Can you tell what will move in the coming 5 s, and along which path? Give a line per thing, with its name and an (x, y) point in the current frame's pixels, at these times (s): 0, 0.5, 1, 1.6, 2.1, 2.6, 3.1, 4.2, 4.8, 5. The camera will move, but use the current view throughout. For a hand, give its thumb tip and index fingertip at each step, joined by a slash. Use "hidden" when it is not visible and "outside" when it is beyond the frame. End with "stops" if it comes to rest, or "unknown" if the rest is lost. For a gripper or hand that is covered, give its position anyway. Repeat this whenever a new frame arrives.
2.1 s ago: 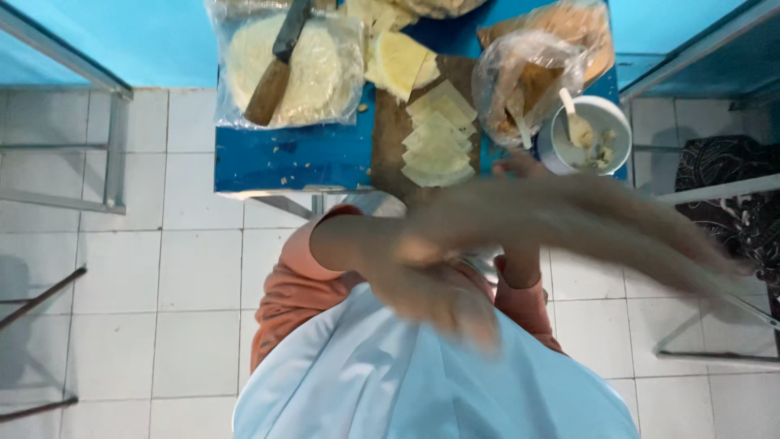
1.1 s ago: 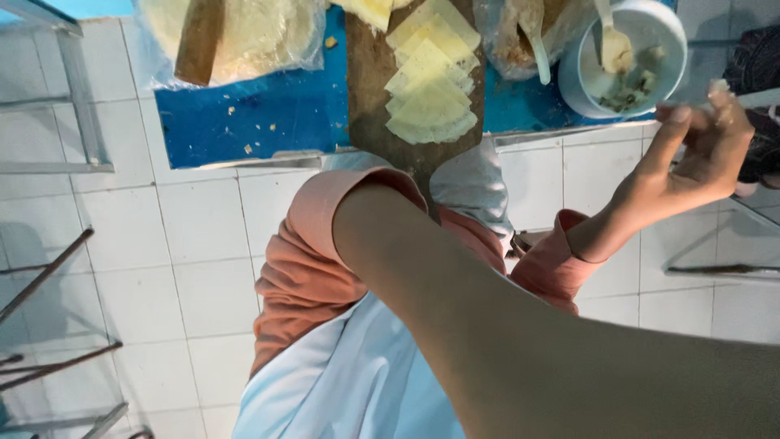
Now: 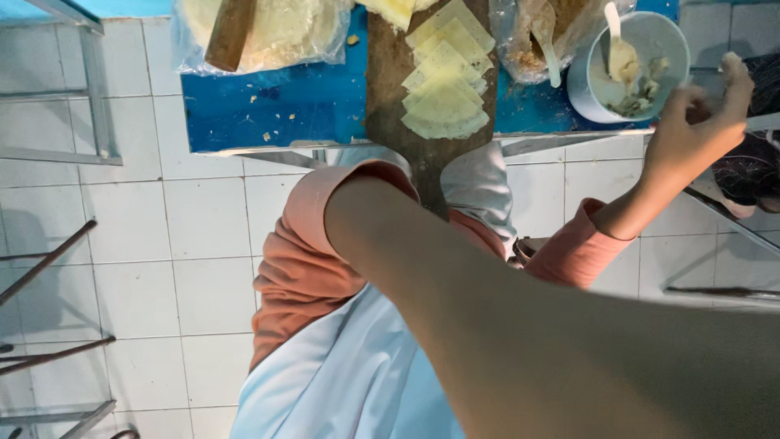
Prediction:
light blue plastic bowl: (629, 67) (615, 90) (444, 129) (427, 136) (420, 139) (412, 139) (398, 136) (379, 146) (374, 155) (373, 158)
white spoon coated with paste: (619, 46) (611, 59) (404, 156) (406, 183) (402, 192) (395, 195) (398, 200) (381, 216) (378, 227) (376, 233)
left hand: (534, 421)/(640, 409) (501, 145)/(497, 67) (419, 192)/(407, 65) (422, 206)/(390, 95) (416, 215)/(381, 103) (413, 209)/(372, 106) (414, 208)/(363, 114) (407, 214)/(341, 134) (407, 220)/(336, 148) (404, 221)/(333, 153)
right hand: (686, 105)/(724, 62) (676, 118)/(771, 67) (510, 163)/(506, 131) (445, 207)/(442, 154) (453, 225)/(444, 155) (444, 214)/(438, 165) (467, 180)/(448, 148) (435, 203)/(409, 150) (421, 196)/(394, 154) (432, 205)/(393, 180)

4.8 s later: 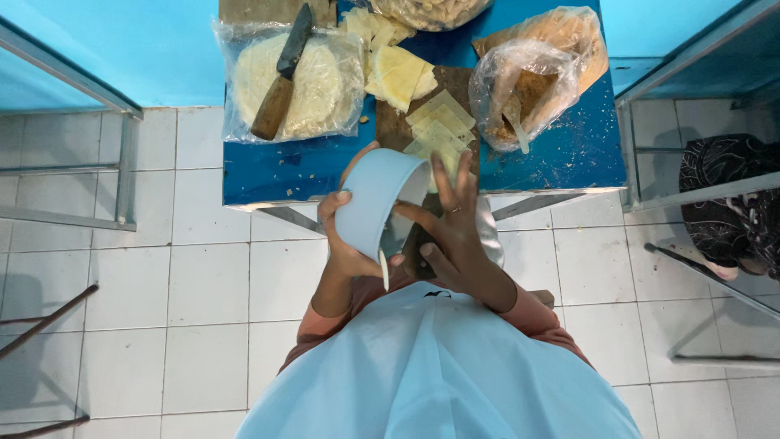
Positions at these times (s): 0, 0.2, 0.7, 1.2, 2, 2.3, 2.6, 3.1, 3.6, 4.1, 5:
light blue plastic bowl: (381, 204) (381, 207) (384, 215) (372, 200) (368, 201) (370, 196) (366, 192) (370, 195) (406, 189) (585, 150) (578, 151)
white spoon coated with paste: (384, 266) (382, 271) (385, 281) (366, 258) (374, 262) (370, 252) (368, 244) (377, 250) (377, 220) (574, 132) (565, 137)
left hand: (410, 260)/(352, 194) (407, 262)/(349, 198) (409, 272)/(356, 208) (395, 253)/(327, 179) (399, 255)/(334, 189) (398, 250)/(333, 177) (392, 243)/(325, 173) (401, 246)/(335, 179) (395, 240)/(362, 146) (414, 194)/(410, 158) (424, 189)/(424, 166)
right hand: (422, 238)/(398, 205) (432, 247)/(396, 228) (422, 248)/(391, 220) (420, 254)/(397, 199) (415, 249)/(401, 201) (459, 238)/(402, 200) (401, 242)/(402, 191) (412, 233)/(403, 189) (407, 263)/(476, 168) (545, 167)/(665, 146) (541, 188)/(557, 170)

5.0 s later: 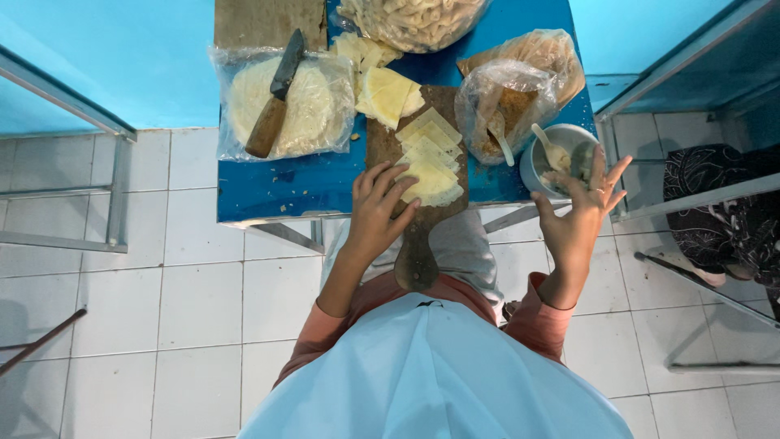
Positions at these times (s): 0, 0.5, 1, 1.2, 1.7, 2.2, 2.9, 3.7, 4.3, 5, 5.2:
left hand: (416, 203)/(415, 181) (415, 203)/(414, 182) (415, 203)/(414, 182) (416, 205)/(415, 186) (418, 208)/(421, 194) stops
right hand: (530, 200)/(544, 181) (536, 192)/(549, 190) (533, 198)/(556, 193) (515, 197)/(532, 183) (428, 194)/(429, 166) (433, 186)/(432, 164) (436, 179)/(431, 152) (446, 174)/(439, 162) (436, 160)/(429, 142) (436, 162)/(431, 150) (450, 142)/(437, 126)

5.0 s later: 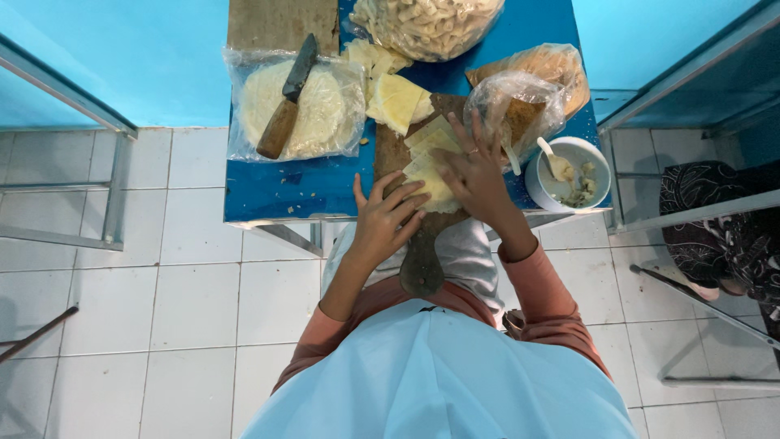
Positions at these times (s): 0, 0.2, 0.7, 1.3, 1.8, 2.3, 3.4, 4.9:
right hand: (441, 169)/(437, 157) (457, 150)/(444, 133) (440, 158)/(448, 139) (442, 158)/(438, 139) (447, 154)/(448, 136) (489, 195)/(505, 169) (516, 201)/(539, 179) (467, 155)/(449, 141)

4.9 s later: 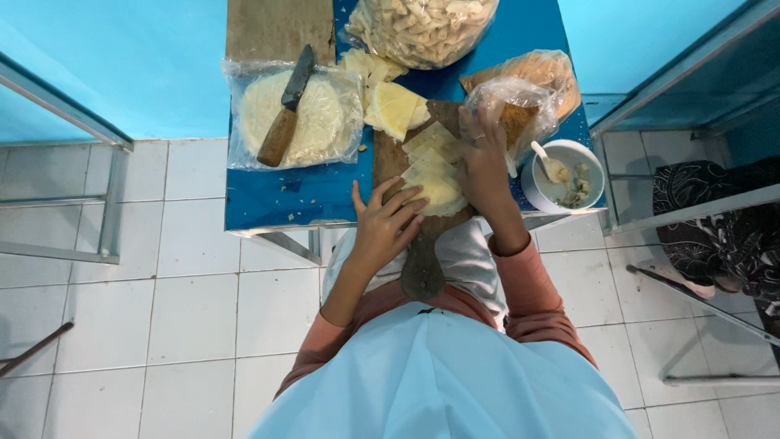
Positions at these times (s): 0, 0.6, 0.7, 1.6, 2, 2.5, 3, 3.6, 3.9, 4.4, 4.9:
translucent plastic spoon: (509, 161) (509, 161) (509, 161) (508, 134) (509, 154) (514, 154) (483, 176) (446, 200) (481, 177) (498, 151) (498, 151)
left hand: (421, 218)/(427, 204) (420, 218)/(424, 204) (419, 218)/(420, 203) (418, 217)/(414, 202) (419, 218)/(414, 200) (409, 211)/(397, 192) (409, 209)/(400, 200) (412, 195)/(407, 198) (416, 198)/(412, 198) (426, 204)/(426, 194) (428, 209)/(432, 200)
right hand: (463, 159)/(446, 146) (525, 179)/(567, 159) (531, 208)/(619, 167) (512, 146)/(522, 133) (533, 169)/(541, 142) (541, 161)/(554, 141) (523, 179)/(534, 160) (479, 208)/(492, 188) (513, 196)/(538, 179) (473, 197)/(489, 173) (454, 198)/(479, 164)

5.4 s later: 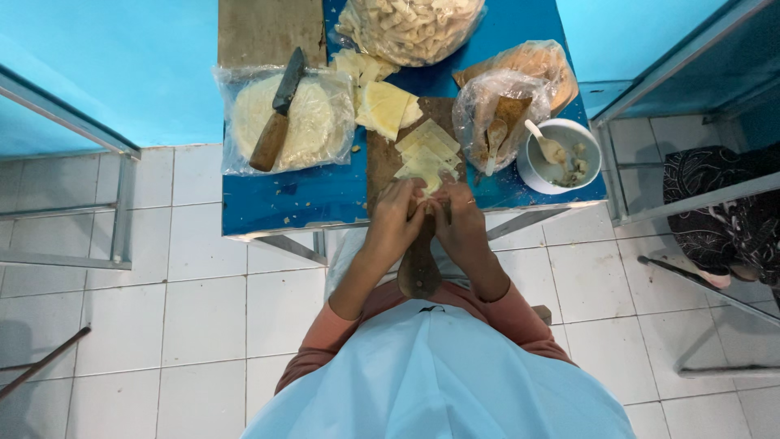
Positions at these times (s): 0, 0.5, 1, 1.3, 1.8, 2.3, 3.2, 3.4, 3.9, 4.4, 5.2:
thin yellow pastry wrapper: (430, 187) (432, 190) (431, 189) (427, 193) (427, 184) (428, 181) (422, 181) (426, 176) (420, 171) (420, 166) (436, 163)
left hand: (424, 205)/(421, 187) (425, 206)/(422, 189) (424, 211)/(424, 202) (425, 217)/(425, 201) (420, 204)/(425, 196) (421, 196)/(423, 192) (419, 189)/(421, 185) (418, 191)/(421, 187) (420, 194)/(419, 184) (415, 175)/(415, 164) (419, 173)/(401, 144)
right hand: (432, 203)/(442, 186) (440, 203)/(468, 168) (442, 214)/(447, 179) (441, 212)/(434, 186) (438, 207)/(438, 180) (437, 197)/(438, 188) (438, 189)/(423, 164) (440, 194)/(431, 175) (439, 189)/(426, 160) (437, 184)/(431, 161) (447, 163)/(464, 115)

